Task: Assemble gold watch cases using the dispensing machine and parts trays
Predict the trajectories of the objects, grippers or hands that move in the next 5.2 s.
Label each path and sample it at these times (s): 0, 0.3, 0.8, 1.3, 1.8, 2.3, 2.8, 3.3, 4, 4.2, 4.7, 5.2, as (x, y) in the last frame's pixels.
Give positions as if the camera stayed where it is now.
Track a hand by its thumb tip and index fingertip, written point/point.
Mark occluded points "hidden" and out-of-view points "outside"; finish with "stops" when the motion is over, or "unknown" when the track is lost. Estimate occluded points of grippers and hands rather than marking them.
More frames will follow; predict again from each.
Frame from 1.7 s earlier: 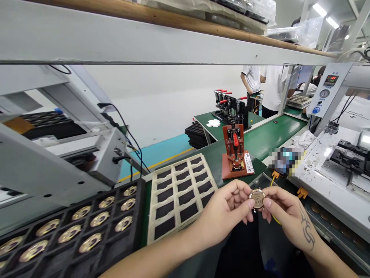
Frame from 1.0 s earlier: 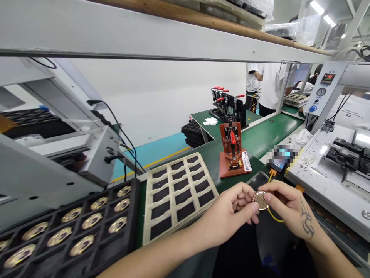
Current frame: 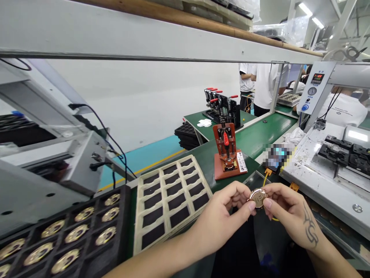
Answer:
gold watch case with brown backing: (258, 198) (257, 199) (259, 200) (277, 197) (301, 208) (303, 211) (305, 214) (306, 218) (304, 217) stops
left hand: (258, 202)/(253, 203) (257, 203)/(253, 204) (262, 201)/(254, 203) (280, 200)/(271, 200) (306, 211)/(295, 212) (307, 215)/(298, 215) (308, 218)/(298, 218) (306, 219)/(298, 219) (303, 221)/(300, 218) (301, 221)/(301, 218) (300, 222)/(303, 219) (299, 217)/(297, 216)
right hand: (263, 200)/(257, 194) (262, 201)/(257, 195) (263, 201)/(258, 195) (283, 196)/(278, 193) (309, 205)/(302, 205) (311, 208)/(303, 208) (313, 214)/(305, 214) (314, 217)/(306, 216) (312, 216)/(303, 216) (311, 216)/(304, 216) (311, 218)/(304, 219) (310, 220)/(304, 220)

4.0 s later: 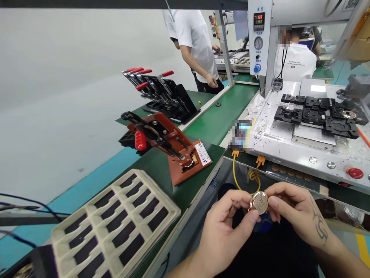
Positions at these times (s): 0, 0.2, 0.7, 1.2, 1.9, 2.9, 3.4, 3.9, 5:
left hand: (256, 210)/(255, 206) (256, 210)/(255, 206) (253, 213)/(256, 208) (251, 208)/(252, 205) (252, 208)/(252, 206) (254, 209)/(253, 206) (255, 210)/(253, 206) (255, 210)/(253, 208) (260, 215)/(256, 214)
right hand: (266, 199)/(261, 199) (266, 200)/(261, 200) (265, 202)/(260, 204) (264, 205)/(260, 206) (264, 205)/(260, 205) (265, 206)/(261, 206) (265, 206)/(260, 206) (266, 207)/(261, 207) (266, 202)/(261, 203)

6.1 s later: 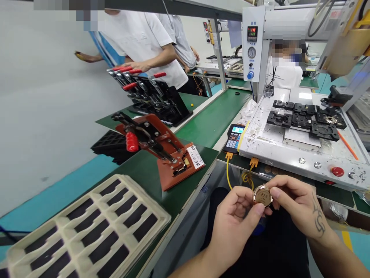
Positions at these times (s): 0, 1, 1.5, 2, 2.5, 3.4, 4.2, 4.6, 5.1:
left hand: (264, 204)/(258, 203) (264, 208)/(259, 206) (265, 207)/(257, 207) (263, 207)/(255, 207) (262, 206)/(255, 206) (263, 206)/(255, 207) (260, 209)/(256, 207) stops
right hand: (268, 190)/(263, 193) (269, 190)/(264, 195) (269, 191)/(263, 195) (267, 191)/(262, 196) (267, 192)/(262, 197) (268, 192)/(262, 197) (268, 193)/(263, 198) stops

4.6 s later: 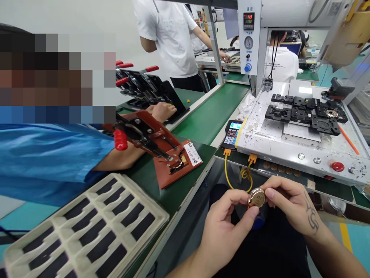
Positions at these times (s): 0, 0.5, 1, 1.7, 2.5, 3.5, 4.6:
gold watch case with brown backing: (257, 198) (256, 198) (257, 199) (258, 200) (259, 203) (352, 195) outside
left hand: (255, 208)/(252, 205) (256, 206)/(252, 205) (256, 203)/(251, 204) (257, 203)/(252, 205) (259, 208)/(253, 209) (366, 207)/(342, 201) outside/(361, 204)
right hand: (264, 190)/(258, 196) (263, 191)/(258, 198) (264, 193)/(259, 198) (265, 194)/(261, 200) (266, 196)/(263, 202) (362, 192)/(348, 188) outside/(368, 197)

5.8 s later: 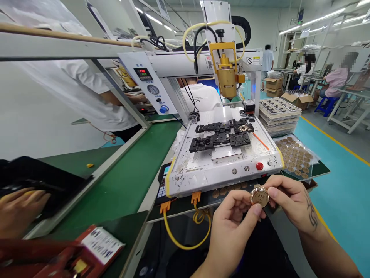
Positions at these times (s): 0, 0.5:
left hand: (262, 204)/(256, 206) (253, 202)/(249, 203)
right hand: (266, 190)/(260, 194) (258, 192)/(256, 197)

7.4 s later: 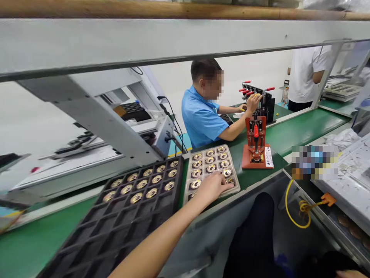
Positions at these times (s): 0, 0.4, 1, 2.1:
gold watch case: (228, 181) (241, 179) outside outside
left hand: (232, 184)/(223, 187) (237, 178)/(239, 182) outside outside

